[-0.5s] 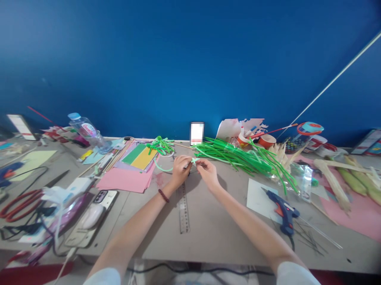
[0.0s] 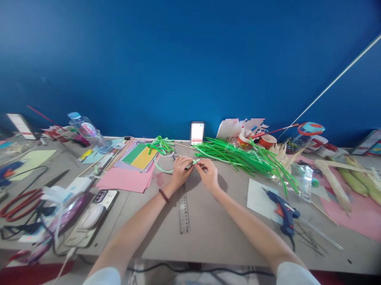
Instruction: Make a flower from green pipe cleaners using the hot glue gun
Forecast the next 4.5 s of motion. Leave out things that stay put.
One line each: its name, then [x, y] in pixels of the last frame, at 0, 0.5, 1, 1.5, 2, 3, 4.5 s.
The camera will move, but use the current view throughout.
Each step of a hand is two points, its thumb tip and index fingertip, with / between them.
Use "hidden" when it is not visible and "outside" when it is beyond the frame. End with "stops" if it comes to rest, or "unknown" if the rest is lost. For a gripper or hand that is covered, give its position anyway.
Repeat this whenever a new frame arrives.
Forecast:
right hand: [197, 165]/[195, 165] [199, 162]/[197, 162] [201, 158]/[200, 154] [205, 157]/[202, 156] [204, 161]/[200, 163] [201, 160]/[196, 159] [200, 163]/[197, 160]

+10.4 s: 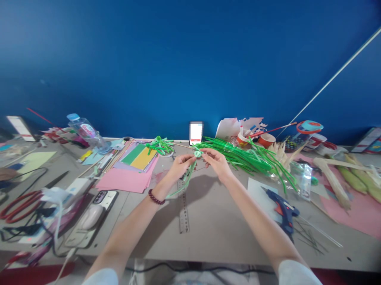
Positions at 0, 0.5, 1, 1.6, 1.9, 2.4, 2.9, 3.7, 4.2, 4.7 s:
left hand: [197, 157]/[198, 163] [200, 161]/[200, 165] [204, 163]/[204, 166] [198, 161]/[200, 164] [197, 161]/[198, 161] [196, 162]/[198, 161] [195, 160]/[197, 161] [201, 161]/[201, 163] [198, 159]/[201, 158] [197, 160]/[198, 160]
right hand: [202, 155]/[200, 151] [203, 158]/[198, 154] [203, 158]/[199, 155] [204, 156]/[202, 155] [204, 155]/[203, 156] [201, 158]/[202, 157] [202, 156]/[200, 155] [202, 158]/[201, 155] [203, 159]/[201, 159] [201, 161]/[200, 161]

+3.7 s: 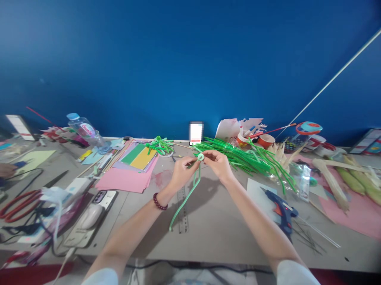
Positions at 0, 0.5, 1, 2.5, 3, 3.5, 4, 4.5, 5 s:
left hand: [201, 162]/[201, 164] [198, 159]/[201, 158] [197, 160]/[197, 160] [193, 159]/[195, 159] [198, 161]/[198, 161] [198, 161]/[197, 162] [195, 160]/[198, 159] [198, 161]/[197, 161] [198, 161]/[198, 162]

